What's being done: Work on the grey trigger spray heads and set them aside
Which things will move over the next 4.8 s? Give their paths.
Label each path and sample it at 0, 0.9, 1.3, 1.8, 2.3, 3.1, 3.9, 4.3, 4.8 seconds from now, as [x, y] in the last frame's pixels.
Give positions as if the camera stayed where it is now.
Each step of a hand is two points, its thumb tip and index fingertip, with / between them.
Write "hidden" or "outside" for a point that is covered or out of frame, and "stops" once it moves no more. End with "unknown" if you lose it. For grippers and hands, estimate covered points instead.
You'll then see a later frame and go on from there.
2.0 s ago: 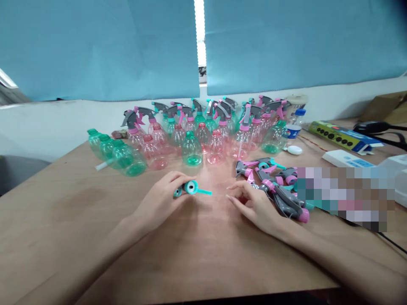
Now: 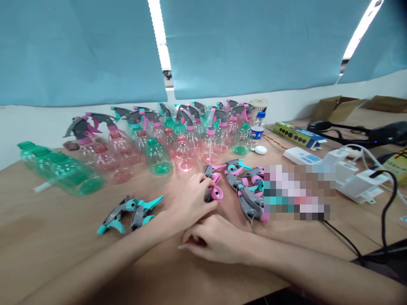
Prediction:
grey spray head with pink trigger and collar: [212, 191] [190, 209] [190, 214] [187, 213] [187, 211] [189, 209] [190, 208] [185, 204] [188, 206]
left hand: [214, 199]/[215, 193] [195, 215]/[194, 208] [199, 222]/[198, 215] [197, 218]/[196, 211] [193, 217]/[196, 209] [192, 216]/[198, 207] [196, 216]/[200, 208] [191, 211]/[194, 204] [194, 213]/[198, 205]
right hand: [184, 248]/[185, 248] [194, 210]/[192, 212] [200, 204]/[204, 222] [197, 202]/[202, 224] [194, 213]/[188, 211] [194, 215]/[192, 211] [196, 211]/[193, 216] [200, 204]/[200, 210] [197, 202]/[204, 201]

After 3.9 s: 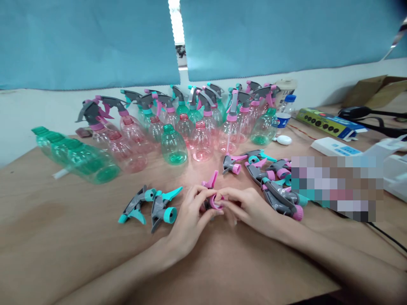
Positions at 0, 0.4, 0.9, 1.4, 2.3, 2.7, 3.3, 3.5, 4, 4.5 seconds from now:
grey spray head with pink trigger and collar: [212, 200] [206, 195] [210, 198] [211, 198] [216, 202] [215, 200] [211, 196] [212, 197] stops
right hand: [220, 203]/[216, 209] [226, 196]/[225, 202] [224, 194]/[230, 193] [227, 188]/[223, 192] [227, 189]/[227, 184] [227, 182]/[227, 188] [225, 193]/[227, 197] [225, 191]/[220, 193] [224, 202]/[221, 205] [227, 204]/[222, 203]

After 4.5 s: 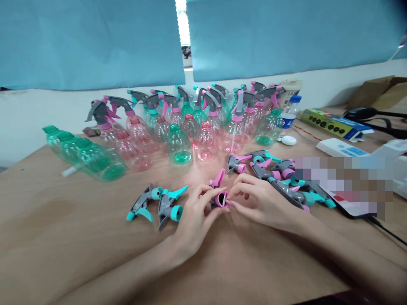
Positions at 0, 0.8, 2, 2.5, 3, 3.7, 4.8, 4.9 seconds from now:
grey spray head with teal trigger and collar: [167, 207] [167, 207] [167, 207] [167, 207] [167, 207] [167, 207] [168, 198] [170, 194]
grey spray head with pink trigger and collar: [218, 198] [218, 200] [221, 199] [222, 201] [223, 198] [208, 209] [110, 282] [117, 268]
left hand: [225, 207]/[228, 193] [224, 207]/[228, 193] [223, 206]/[229, 194] [225, 209]/[229, 195] [223, 208]/[229, 195] [218, 213]/[224, 200] [129, 294]/[153, 268] [133, 279]/[154, 255]
right hand: [234, 202]/[229, 201] [233, 204]/[224, 198] [228, 202]/[225, 204] [230, 205]/[227, 204] [235, 204]/[228, 201] [225, 208]/[221, 210] [178, 215]/[167, 213] [176, 211]/[166, 208]

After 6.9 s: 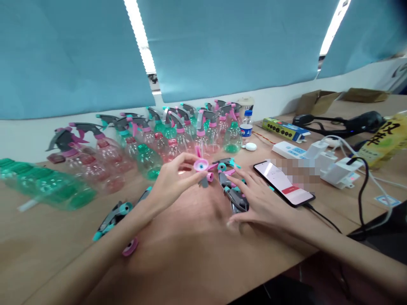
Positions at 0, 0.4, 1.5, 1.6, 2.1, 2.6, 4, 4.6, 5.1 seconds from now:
grey spray head with pink trigger and collar: [200, 169] [192, 204] [201, 203] [201, 206] [191, 206] [192, 217] [186, 212] [190, 213] [193, 215]
left hand: [207, 174]/[203, 165] [199, 212]/[202, 200] [214, 209]/[212, 190] [208, 216]/[210, 198] [193, 215]/[195, 205] [196, 224]/[199, 212] [190, 219]/[193, 205] [192, 221]/[198, 209] [193, 224]/[199, 215]
right hand: [228, 221]/[227, 177] [213, 171]/[214, 161] [231, 208]/[228, 180] [230, 206]/[228, 184] [222, 203]/[214, 203] [224, 201]/[219, 203] [192, 219]/[188, 209] [191, 224]/[192, 214] [192, 227]/[193, 219]

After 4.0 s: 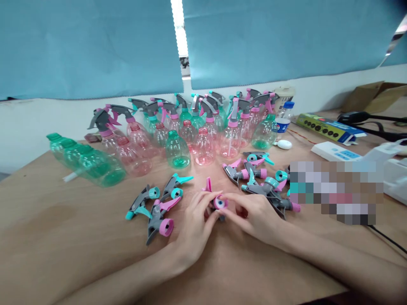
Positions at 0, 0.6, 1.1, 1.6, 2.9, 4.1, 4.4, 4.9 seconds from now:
grey spray head with pink trigger and collar: [216, 202] [221, 205] stops
left hand: [220, 210]/[225, 197] [223, 213]/[229, 201] [223, 216]/[231, 208] [227, 217]/[231, 213] [224, 213]/[228, 200] [227, 216]/[231, 201] stops
right hand: [223, 211]/[218, 199] [223, 216]/[222, 205] [224, 219]/[225, 212] [227, 210]/[232, 214] [238, 188]/[231, 195] [229, 205]/[228, 206] [230, 204]/[222, 205] [233, 199]/[228, 201]

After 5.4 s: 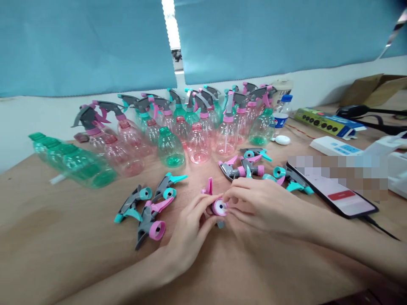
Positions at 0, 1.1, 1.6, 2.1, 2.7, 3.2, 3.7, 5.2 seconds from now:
grey spray head with pink trigger and collar: [216, 207] [212, 212] [209, 210] [184, 231] [135, 234] [101, 236] [108, 232] [108, 232]
left hand: [219, 215]/[226, 202] [215, 221]/[224, 213] [209, 216]/[221, 205] [191, 231]/[202, 212] unknown
right hand: [233, 205]/[228, 207] [225, 213]/[226, 220] [220, 212]/[224, 215] [211, 230]/[213, 241] [236, 227]/[228, 228] [263, 203]/[256, 189] [280, 207]/[278, 171] [241, 184]/[236, 183]

